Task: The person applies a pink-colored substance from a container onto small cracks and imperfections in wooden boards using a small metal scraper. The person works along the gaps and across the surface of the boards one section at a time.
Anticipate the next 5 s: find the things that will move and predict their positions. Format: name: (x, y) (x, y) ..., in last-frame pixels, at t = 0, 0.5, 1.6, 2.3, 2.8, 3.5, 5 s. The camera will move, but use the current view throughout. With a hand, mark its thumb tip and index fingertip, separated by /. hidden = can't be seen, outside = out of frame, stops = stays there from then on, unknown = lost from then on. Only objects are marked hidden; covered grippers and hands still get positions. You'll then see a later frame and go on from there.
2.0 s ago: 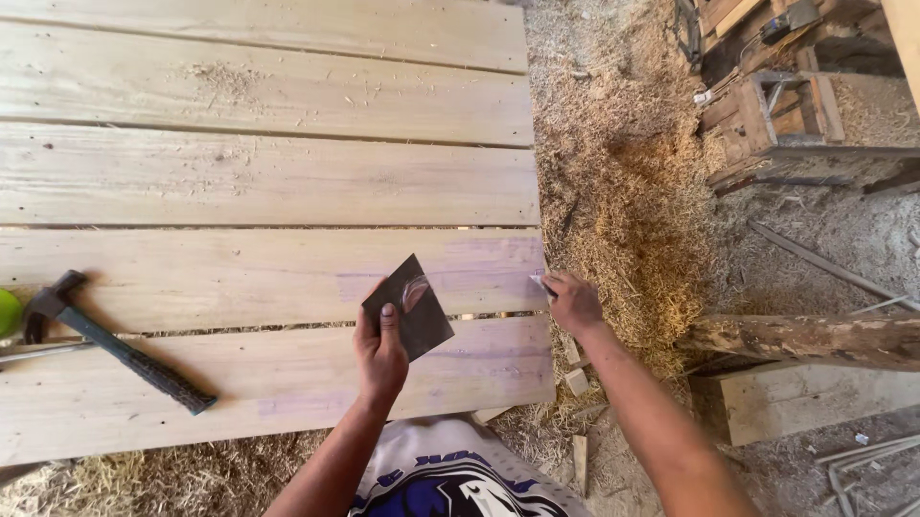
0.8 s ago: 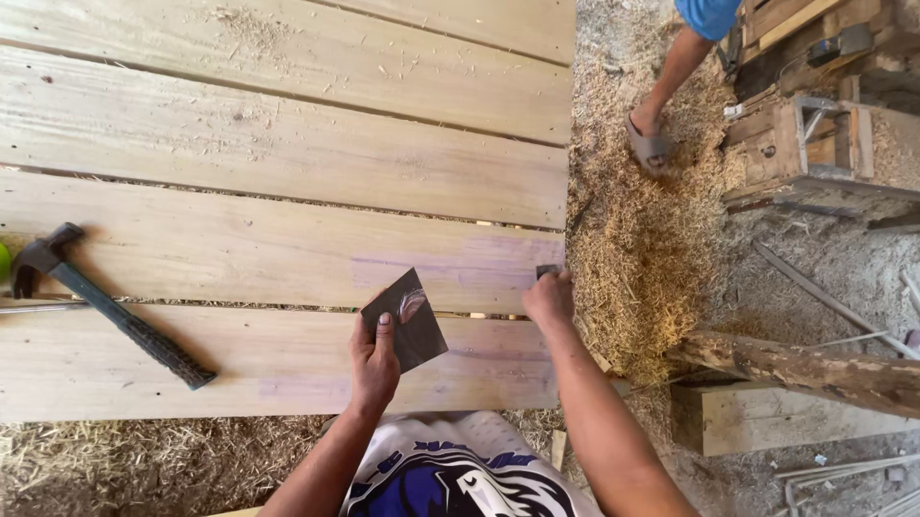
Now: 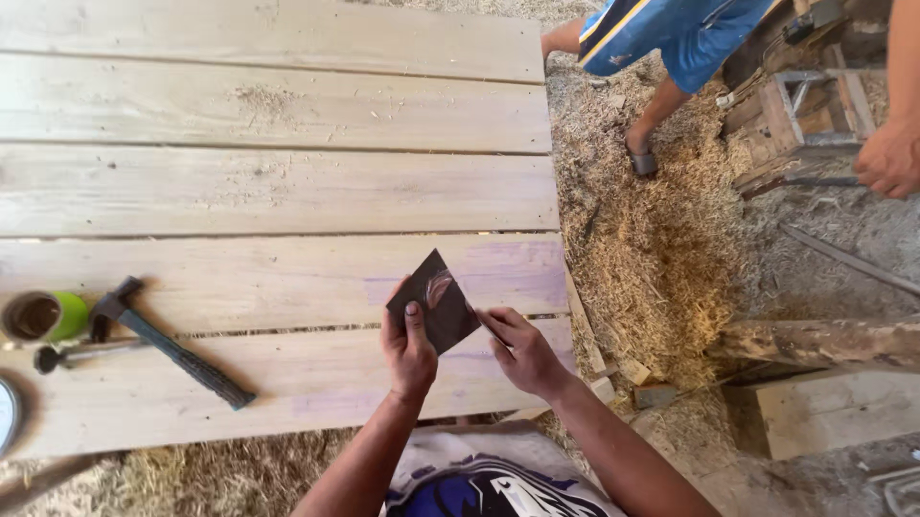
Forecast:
large square metal scraper plate: (434, 303) (509, 350) (394, 284) (326, 346) (349, 318) (496, 344) (368, 391)
small metal scraper: (489, 325) (538, 333) (518, 312) (490, 299) (435, 294) (533, 301) (405, 357)
left hand: (411, 306)/(406, 281) (484, 339)/(490, 320) (363, 280)/(379, 274) (288, 346)/(300, 333) (316, 321)/(310, 296) (448, 329)/(454, 308) (350, 381)/(358, 350)
right hand: (493, 343)/(479, 325) (550, 295)/(505, 286) (517, 310)/(507, 311) (496, 307)/(495, 301) (434, 302)/(428, 289) (532, 242)/(490, 244) (397, 358)/(383, 359)

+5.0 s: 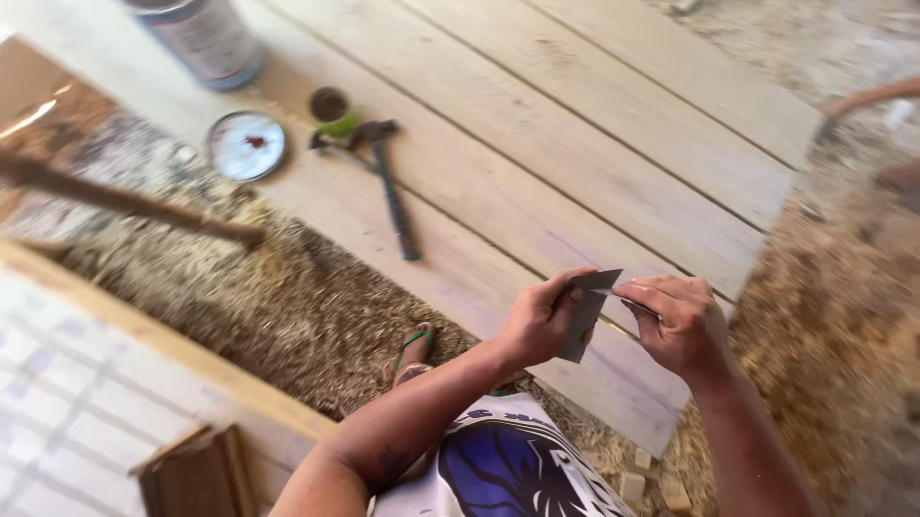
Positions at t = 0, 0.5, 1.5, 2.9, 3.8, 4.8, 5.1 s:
large square metal scraper plate: (586, 310) (384, 194) (323, 193) (295, 210) (294, 214) (217, 202) (221, 205)
small metal scraper: (632, 303) (506, 300) (391, 241) (380, 236) (346, 220) (373, 214) (444, 205)
valve-shaped metal punch: (338, 151) (338, 151) (338, 151) (338, 151) (338, 151) (347, 205) (421, 185)
left hand: (580, 293)/(597, 276) (358, 192)/(376, 192) (314, 166)/(322, 172) (286, 184)/(313, 193) (274, 202)/(287, 197) (190, 199)/(212, 193) (197, 200)/(219, 193)
right hand: (622, 301)/(614, 293) (507, 295)/(500, 289) (405, 236)/(404, 228) (374, 238)/(377, 230) (340, 225)/(342, 215) (383, 196)/(384, 201) (452, 193)/(459, 196)

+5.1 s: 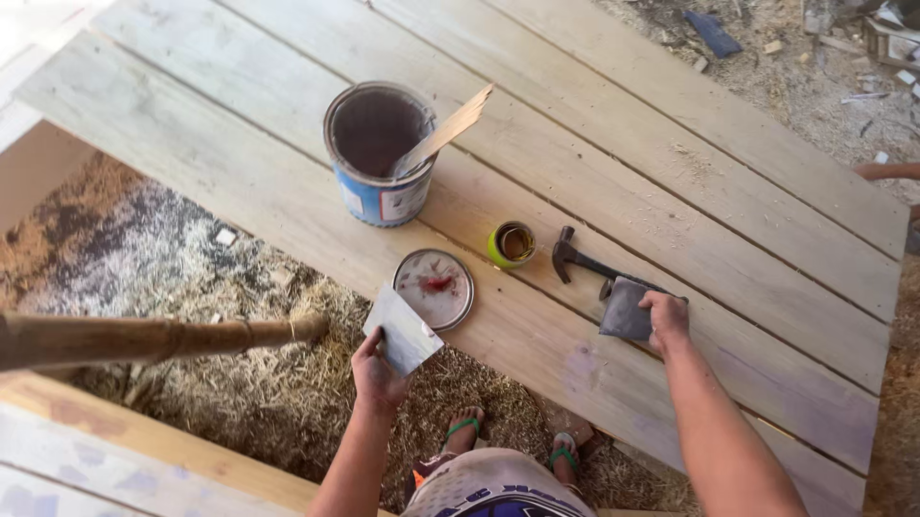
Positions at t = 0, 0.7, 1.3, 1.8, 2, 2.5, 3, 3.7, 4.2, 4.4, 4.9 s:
large square metal scraper plate: (402, 330) (465, 263) (456, 294) (384, 286) (352, 324) (311, 349) (430, 310) (409, 324) (399, 328) (388, 340) (397, 352)
small metal scraper: (630, 309) (654, 405) (547, 300) (525, 315) (523, 317) (515, 324) (504, 334) (498, 342) (498, 351) (513, 289) (514, 287)
round can lid with red smear: (434, 289) (494, 238) (492, 180) stops
valve-shaped metal punch: (607, 290) (627, 289) stops
left hand: (377, 328)/(396, 316) (438, 260)/(450, 249) (429, 290)/(435, 278) (351, 298)/(355, 284) (321, 330)/(326, 315) (276, 371)/(285, 346) (412, 315)/(420, 301) (396, 331)/(402, 318) (385, 338)/(393, 326) (372, 344)/(381, 334) (377, 355)/(383, 344)
right hand: (642, 298)/(646, 299) (677, 406)/(664, 377) (550, 306)/(548, 291) (527, 320)/(521, 303) (513, 277)/(514, 279) (552, 314)/(553, 313) (526, 352)/(509, 332) (506, 355)/(497, 335) (503, 351)/(494, 338) (518, 305)/(509, 290) (517, 291)/(511, 276)

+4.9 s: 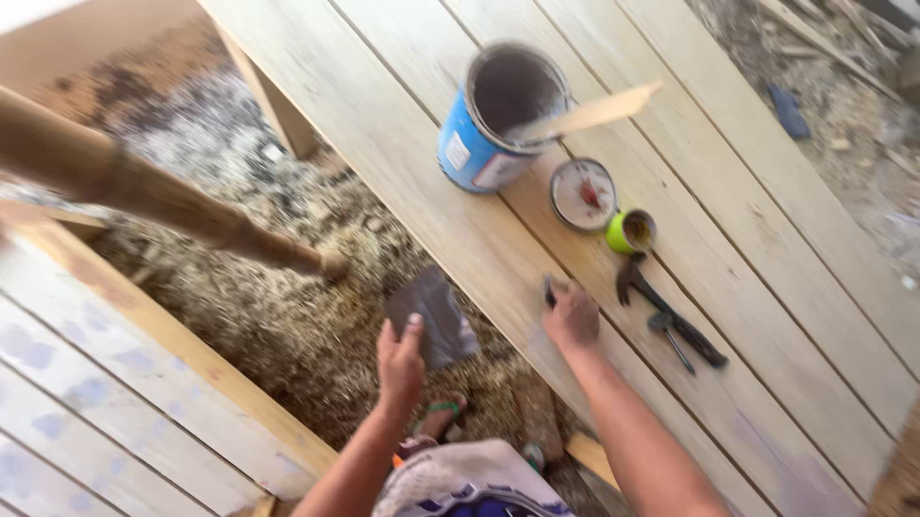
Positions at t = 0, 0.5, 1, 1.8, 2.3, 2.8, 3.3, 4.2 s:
large square metal scraper plate: (431, 319) (487, 274) (586, 375) (734, 475) (916, 508) (818, 426) (870, 465) (812, 362)
small metal scraper: (549, 293) (545, 313) (622, 325) outside outside outside outside (884, 493)
left hand: (412, 316)/(418, 308) (464, 276)/(463, 256) (580, 353)/(590, 340) (733, 460)/(738, 450) (906, 500)/(902, 490) (823, 407)/(820, 415) (872, 446)/(865, 452) (827, 351)/(813, 351)
right hand: (551, 298)/(549, 282) (542, 327)/(539, 298) (641, 325)/(619, 297) outside outside outside outside (870, 501)/(867, 487)

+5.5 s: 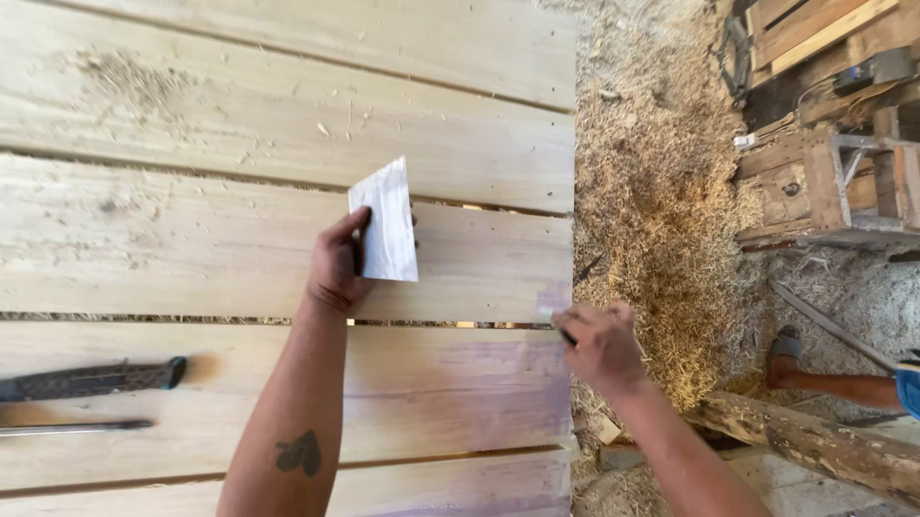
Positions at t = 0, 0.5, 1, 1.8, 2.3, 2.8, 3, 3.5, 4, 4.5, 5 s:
large square metal scraper plate: (385, 223) (432, 336) (442, 376) (267, 315) (234, 335) (397, 346) (399, 369) (205, 372) (117, 487) (130, 483) (175, 515)
small metal scraper: (558, 325) (565, 329) (589, 379) (483, 310) (493, 300) (494, 379) (539, 385) (405, 304) (375, 265) (386, 248) (422, 259)
left hand: (364, 209)/(394, 201) (405, 335)/(404, 305) (418, 388)/(420, 354) (247, 326)/(245, 309) (211, 342)/(213, 328) (372, 359)/(368, 333) (372, 379)/(372, 347) (183, 413)/(169, 381) (73, 515)/(81, 498) (95, 504)/(106, 481) outside
right hand: (555, 328)/(552, 317) (567, 342)/(561, 323) (586, 393)/(561, 382) (496, 312)/(488, 306) (510, 312)/(499, 302) (494, 387)/(477, 363) (522, 382)/(500, 371) (421, 306)/(403, 317) (388, 280)/(366, 279) (401, 256)/(375, 260) (427, 285)/(404, 273)

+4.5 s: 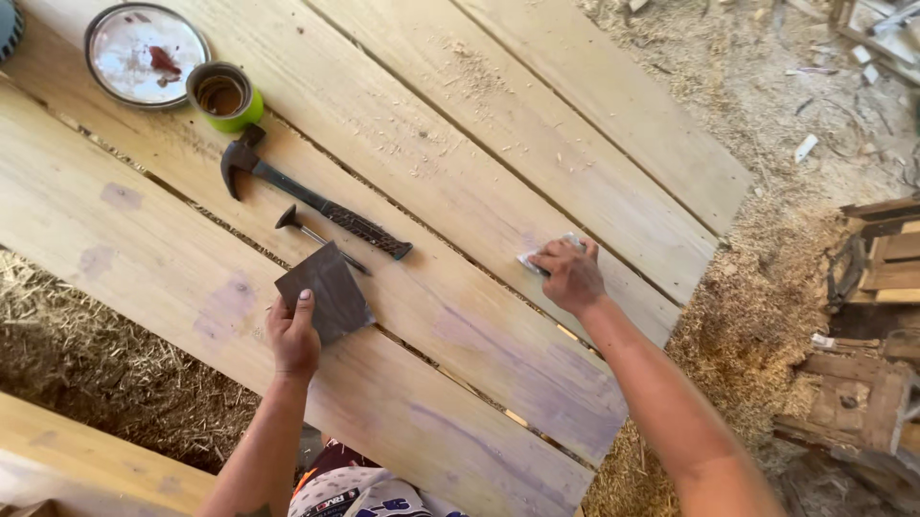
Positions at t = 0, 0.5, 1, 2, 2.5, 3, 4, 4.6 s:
large square metal scraper plate: (325, 293) (341, 329) (485, 308) outside (584, 472) (493, 454) outside outside
small metal scraper: (546, 257) (562, 279) (546, 359) outside outside (575, 497) outside outside
left hand: (306, 291)/(313, 283) (319, 333)/(322, 319) (465, 314)/(469, 294) outside/(618, 500) (563, 468)/(574, 445) (472, 443)/(488, 414) outside outside
right hand: (552, 268)/(533, 260) (554, 297)/(543, 281) (544, 371)/(548, 347) outside/(720, 492) outside (572, 490)/(567, 473) outside outside

